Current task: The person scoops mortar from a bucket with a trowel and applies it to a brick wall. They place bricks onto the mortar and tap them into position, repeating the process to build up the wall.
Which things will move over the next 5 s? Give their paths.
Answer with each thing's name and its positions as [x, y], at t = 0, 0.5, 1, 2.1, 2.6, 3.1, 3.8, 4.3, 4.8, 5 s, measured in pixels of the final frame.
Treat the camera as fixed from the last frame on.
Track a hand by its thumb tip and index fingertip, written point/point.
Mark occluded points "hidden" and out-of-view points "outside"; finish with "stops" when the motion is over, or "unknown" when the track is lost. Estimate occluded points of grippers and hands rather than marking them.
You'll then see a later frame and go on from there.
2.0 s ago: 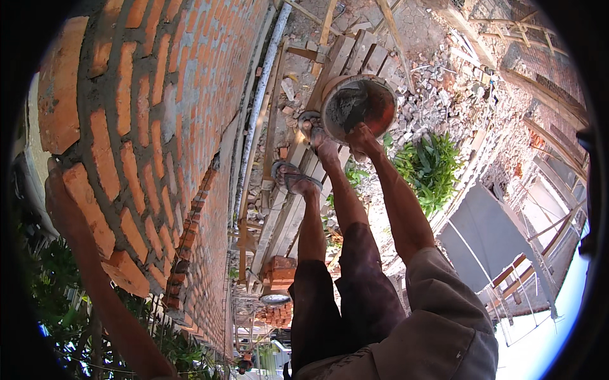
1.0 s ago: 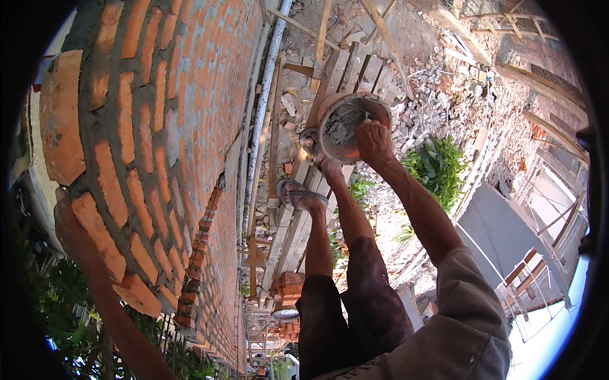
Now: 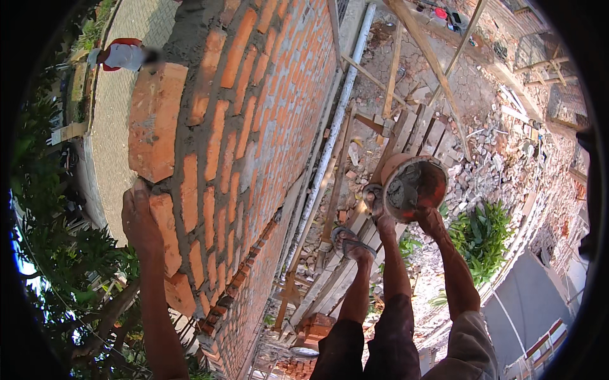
steel trowel with wooden handle: [419, 198] [417, 212] [399, 207] [137, 71] [244, 17] outside outside outside [276, 52] [229, 89]
left hand: [135, 187]/[142, 184] [158, 184]/[155, 190] [174, 180]/[161, 180] [179, 173]/[170, 182] [174, 171]/[166, 183] [179, 172]/[168, 180] [184, 172]/[173, 180] [180, 174]/[172, 173] [176, 173]/[166, 185] [169, 173]/[160, 183]
right hand: [413, 212]/[415, 213] [425, 231]/[427, 242] [404, 242]/[403, 247] [177, 55]/[134, 82] [299, 84]/[315, 50] [290, 10]/outside [288, 37]/outside [201, 31]/[206, 24] [282, 41]/[274, 60] [252, 103]/[240, 122]

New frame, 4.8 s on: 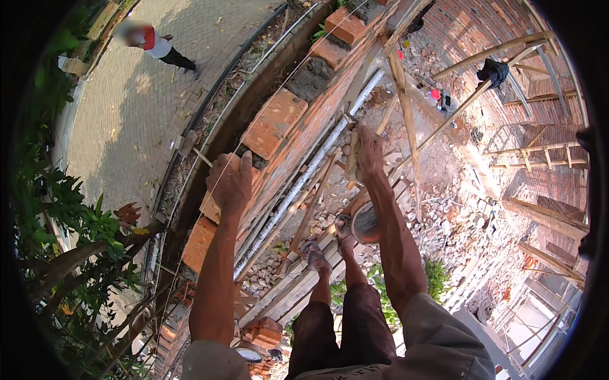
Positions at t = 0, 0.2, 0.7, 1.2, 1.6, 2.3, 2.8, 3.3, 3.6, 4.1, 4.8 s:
steel trowel with wooden handle: [349, 123] [309, 125] [371, 238] [367, 228] [374, 223] [364, 230] [366, 225] [366, 231] [372, 231] [310, 138] [335, 97]
left hand: [247, 157]/[227, 162] [245, 156]/[224, 159] [227, 152]/[212, 155] [214, 148]/[208, 150] [212, 149]/[207, 151] [215, 148]/[210, 149] [208, 147]/[202, 144] [208, 146]/[205, 146] [214, 153]/[210, 158] [237, 157]/[221, 162] [243, 159]/[221, 157]
right hand: [356, 122]/[344, 126] [320, 140]/[306, 146] [366, 262]/[372, 255] [368, 237]/[368, 238] [372, 237]/[376, 235] [367, 246]/[369, 242] [365, 241]/[368, 243] [370, 248]/[370, 247] [373, 251]/[375, 252] [317, 171]/[310, 176] [351, 133]/[357, 134]

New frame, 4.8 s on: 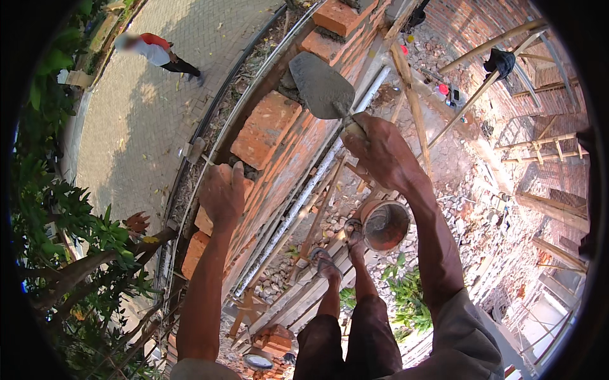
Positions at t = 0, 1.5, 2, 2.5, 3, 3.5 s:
steel trowel with wooden handle: [329, 97] [268, 143] [307, 106] [332, 139] [318, 104] [294, 151]
right hand: [350, 136]/[357, 137] [291, 141]/[284, 149] [310, 86]/[299, 91] [340, 148]/[334, 150] [318, 129]/[315, 134] [295, 180]/[294, 184]

